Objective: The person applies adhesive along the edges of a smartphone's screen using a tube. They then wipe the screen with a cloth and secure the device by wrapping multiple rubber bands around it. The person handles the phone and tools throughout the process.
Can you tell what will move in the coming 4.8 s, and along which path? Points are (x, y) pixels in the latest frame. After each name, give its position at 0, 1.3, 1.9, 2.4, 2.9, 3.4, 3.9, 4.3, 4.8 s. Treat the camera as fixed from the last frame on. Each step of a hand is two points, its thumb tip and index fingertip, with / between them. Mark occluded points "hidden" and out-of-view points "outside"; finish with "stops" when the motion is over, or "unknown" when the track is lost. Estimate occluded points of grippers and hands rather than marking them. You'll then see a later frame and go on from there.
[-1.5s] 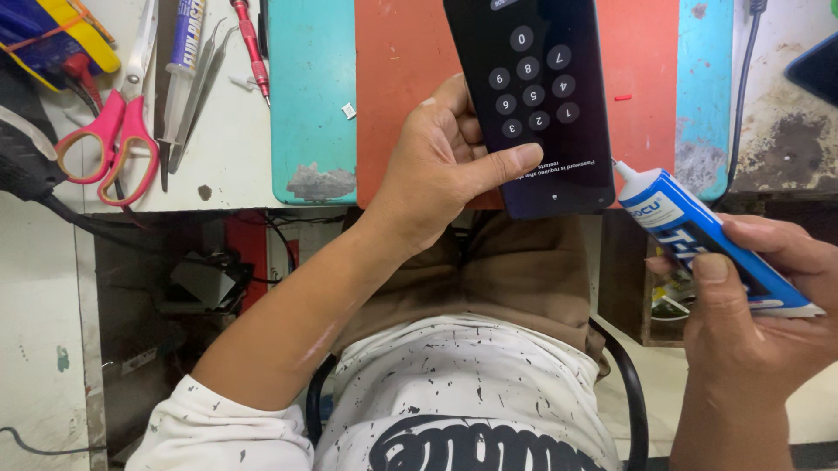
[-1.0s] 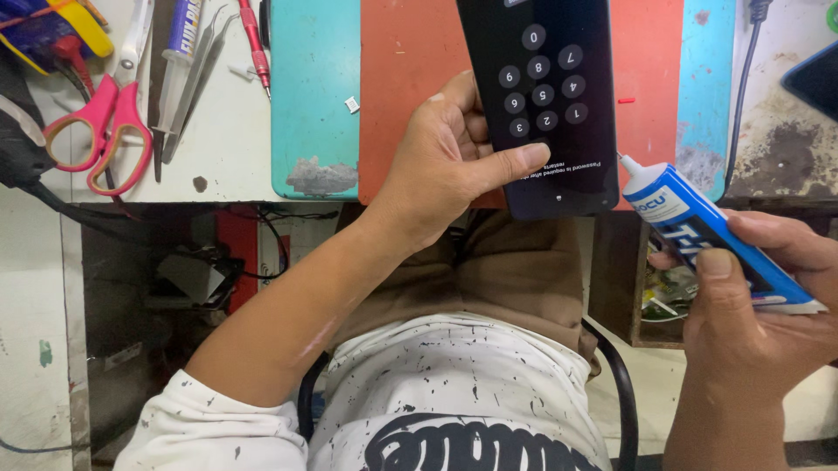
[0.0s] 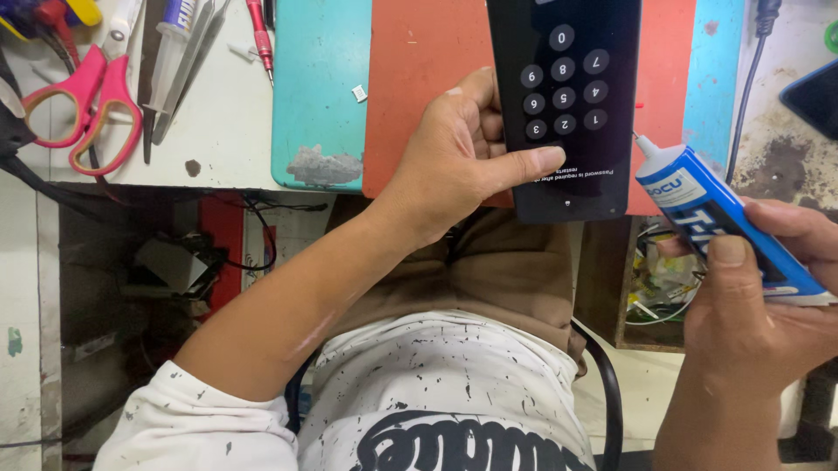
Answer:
black smartphone with teal frame: (564, 89) (570, 97) (557, 145) (535, 245) stops
blue T-7000 adhesive tube: (723, 225) (743, 189) (814, 201) (700, 294) (683, 318) (680, 314) (679, 310) (678, 306) (675, 294)
left hand: (551, 159)/(546, 99) (552, 169)/(549, 99) (538, 216)/(535, 149) (530, 295)/(529, 247) (532, 296)/(532, 248) (530, 293)/(528, 250) (528, 291)/(525, 248) stops
right hand: (725, 236)/(751, 229) (743, 210)/(773, 197) (814, 245)/(810, 226) (707, 319)/(737, 293) (677, 334)/(711, 323) (669, 325)/(704, 319) (667, 315)/(695, 316) (665, 305)/(693, 309) (663, 296)/(695, 298)

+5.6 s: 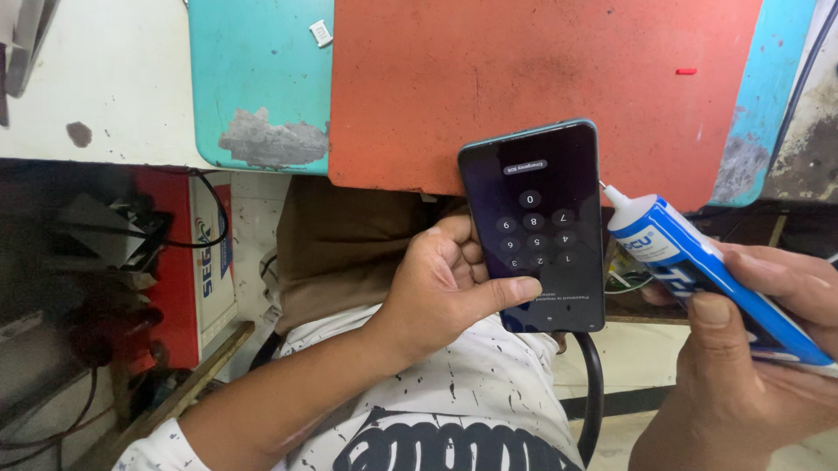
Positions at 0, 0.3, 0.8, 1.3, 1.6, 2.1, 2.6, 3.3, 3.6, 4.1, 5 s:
black smartphone with teal frame: (534, 228) (533, 229) (531, 228) (531, 229) (534, 217) (529, 218) (529, 215) (515, 230) (497, 245) (495, 244) (807, 73)
blue T-7000 adhesive tube: (708, 276) (707, 265) (706, 248) (710, 228) (822, 236) (784, 281) (785, 324) outside outside outside outside
left hand: (526, 288)/(524, 243) (524, 287)/(524, 246) (523, 285)/(522, 244) (518, 286)/(517, 243) (508, 263)/(499, 234) (507, 260)/(487, 240) (502, 253)/(477, 236) (507, 267)/(500, 242) (493, 282)/(486, 252) (486, 288)/(477, 263) (711, 25)/outside
right hand: (699, 297)/(735, 290) (700, 280)/(741, 270) (705, 273)/(731, 265) (714, 281)/(742, 258) outside/(817, 261) (797, 319)/(806, 277) (780, 348)/(809, 301) outside outside outside outside

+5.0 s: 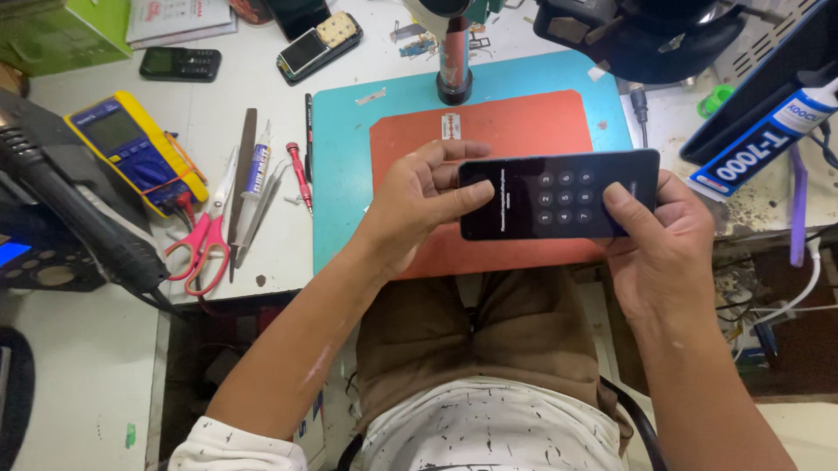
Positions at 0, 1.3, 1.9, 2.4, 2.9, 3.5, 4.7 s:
black smartphone with teal frame: (558, 195) (573, 189) (583, 184) (589, 199) (585, 210) (587, 210) (589, 143)
left hand: (486, 191)/(488, 155) (547, 161)/(565, 108) (555, 152)/(553, 132) (569, 157)/(568, 144) (576, 162)/(576, 150) (576, 165)/(574, 153) (537, 119)/(536, 99)
right hand: (615, 192)/(620, 178) (613, 243)/(626, 230) (605, 240)/(613, 217) (597, 247)/(602, 228) (596, 251)/(594, 236) (595, 251)/(592, 234) (645, 170)/(660, 153)

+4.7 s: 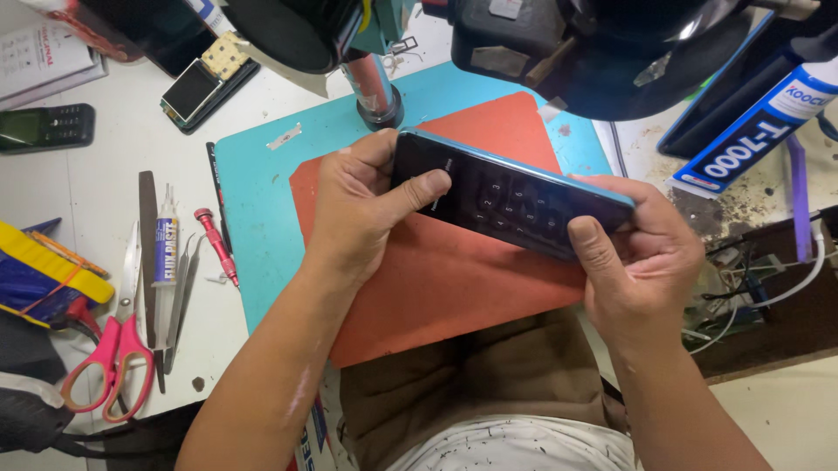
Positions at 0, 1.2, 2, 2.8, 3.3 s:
black smartphone with teal frame: (508, 199) (505, 203) (505, 208) (451, 274) (452, 278)
left hand: (444, 182)/(437, 159) (439, 187)/(432, 159) (441, 182)/(442, 166) (383, 265)/(382, 245) (420, 322)/(390, 290)
right hand: (575, 223)/(589, 194) (572, 217)/(576, 200) (574, 214)/(595, 158) (514, 276)/(493, 270) (501, 263)/(495, 257)

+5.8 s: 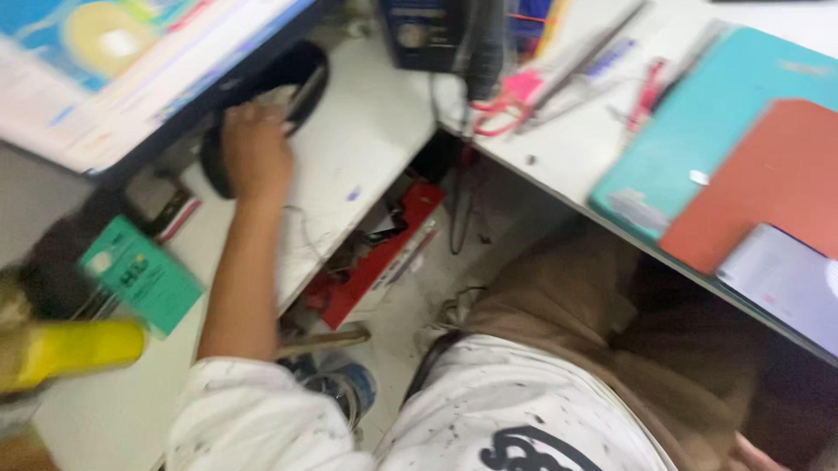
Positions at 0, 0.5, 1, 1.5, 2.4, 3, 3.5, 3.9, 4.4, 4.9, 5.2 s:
black smartphone with teal frame: (792, 285) (792, 285) (792, 285) (792, 285) (832, 373) (826, 369) (827, 368) (827, 370) (833, 375) outside outside
small stained white cloth: (275, 99) outside (711, 457) outside (792, 423) (801, 426) (803, 429) (805, 432) outside outside outside
left hand: (285, 126)/(282, 116) outside/(736, 467) (715, 416)/(706, 411) outside (806, 377)/(837, 388) (803, 373)/(830, 385) (799, 370)/(830, 385) (800, 369)/(830, 386) (803, 373)/(835, 387) outside outside
right hand: (724, 438)/(736, 429) outside outside/(717, 468) outside (790, 437)/(793, 423) (807, 436)/(797, 435) (816, 444)/(798, 444) (821, 454)/(804, 434) outside outside outside

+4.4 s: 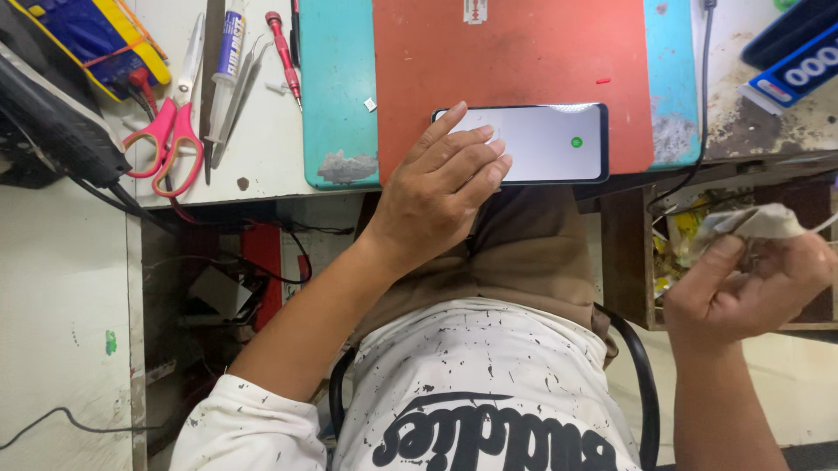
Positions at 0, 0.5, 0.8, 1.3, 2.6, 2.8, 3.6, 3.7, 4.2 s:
black smartphone with teal frame: (521, 144) (539, 125) (544, 109) (538, 109) (530, 95) (529, 102) (538, 116) (533, 117) (537, 101)
small stained white cloth: (749, 225) (672, 75) (672, 75) hidden hidden hidden hidden hidden hidden
left hand: (488, 171)/(503, 165) (506, 163)/(504, 125) (515, 135)/(497, 98) (496, 126)/(472, 95) (486, 115)/outside (482, 117)/outside (492, 134)/(452, 70) (492, 135)/(447, 84) (504, 134)/(467, 102)
right hand: (715, 227)/(737, 226) (692, 93)/(697, 73) (566, 147)/(621, 88) (569, 122)/(615, 91) (563, 129)/(603, 106) (564, 135)/(608, 120) (567, 152)/(610, 138) (564, 145)/(609, 133) (572, 119)/(611, 98)

